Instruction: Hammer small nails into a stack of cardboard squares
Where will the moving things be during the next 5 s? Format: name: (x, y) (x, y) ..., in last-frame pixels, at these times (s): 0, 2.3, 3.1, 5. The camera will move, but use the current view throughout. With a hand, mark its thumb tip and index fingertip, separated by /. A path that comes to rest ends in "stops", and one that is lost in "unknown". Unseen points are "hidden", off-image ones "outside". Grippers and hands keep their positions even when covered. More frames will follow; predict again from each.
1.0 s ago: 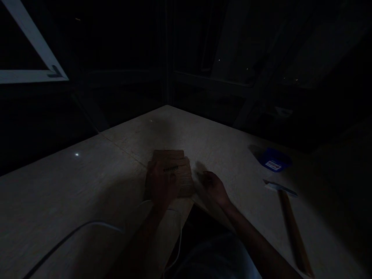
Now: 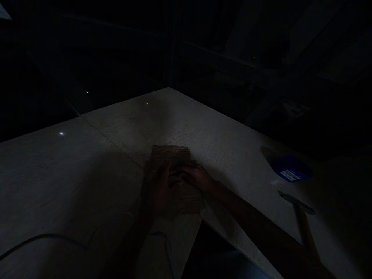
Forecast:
right hand: (180, 175)/(173, 172) (196, 154)/(191, 153) (174, 177)/(169, 175) (178, 179)/(171, 178)

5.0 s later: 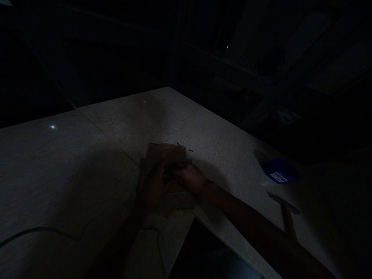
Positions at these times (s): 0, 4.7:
left hand: (172, 178)/(166, 158) (163, 179)/(157, 154)

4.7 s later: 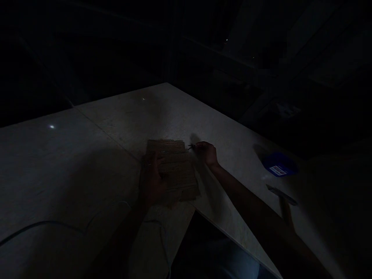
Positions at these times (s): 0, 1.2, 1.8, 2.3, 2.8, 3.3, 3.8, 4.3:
stack of cardboard squares: (171, 172) (167, 174) (167, 177) (176, 176) (227, 206) (243, 220) (252, 211) (245, 205)
torn perforated cardboard piece: hidden hidden (169, 190) (179, 193) (233, 231) (252, 235) (255, 217) (243, 209)
left hand: (164, 174)/(158, 150) (146, 163)/(138, 157) (150, 162)/(145, 157) (168, 165)/(160, 152) (226, 218)/(217, 184) (245, 211)/(229, 199) (235, 187)/(225, 177) (228, 191)/(224, 183)

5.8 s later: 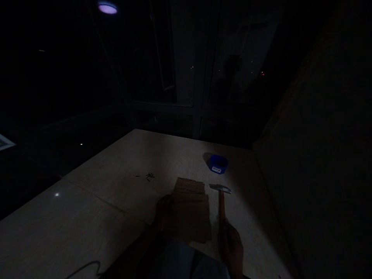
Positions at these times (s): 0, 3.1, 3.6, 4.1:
perforated cardboard square: hidden (188, 211) (214, 199) (209, 197)
torn perforated cardboard piece: hidden (170, 214) (155, 201) (149, 213)
left hand: (171, 203)/(174, 200) (158, 216)/(160, 213) (143, 225)/(141, 222) (135, 234)/(132, 227)
right hand: (223, 230)/(221, 225) (208, 218)/(209, 217) (227, 221)/(229, 222) (210, 222)/(214, 217)

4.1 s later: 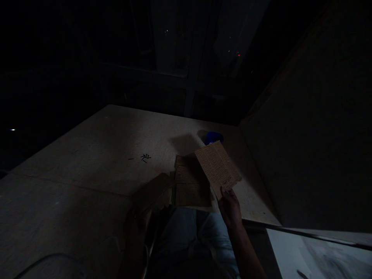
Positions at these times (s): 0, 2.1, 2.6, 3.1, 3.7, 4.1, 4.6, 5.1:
perforated cardboard square: (217, 168) (210, 167) (237, 169) (225, 171) (284, 177) (215, 169) (166, 187) (160, 190)
torn perforated cardboard piece: (153, 194) hidden hidden (162, 187) (145, 195) (145, 200) (147, 201) hidden
right hand: (222, 188)/(223, 184) (210, 202)/(215, 195) (238, 197)/(237, 190) (245, 196)/(242, 190) (246, 192)/(249, 190) (208, 196)/(209, 191) (181, 207)/(181, 198) (186, 198)/(184, 193)

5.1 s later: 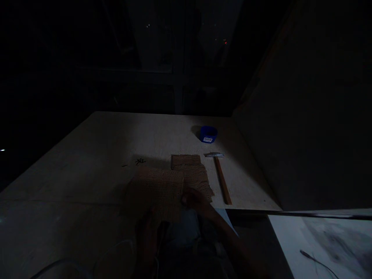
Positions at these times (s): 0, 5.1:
perforated cardboard square: (158, 194) (207, 198)
left hand: (158, 216)/(153, 213) (193, 196)/(189, 193)
right hand: (185, 199)/(183, 193) (201, 180)/(199, 173)

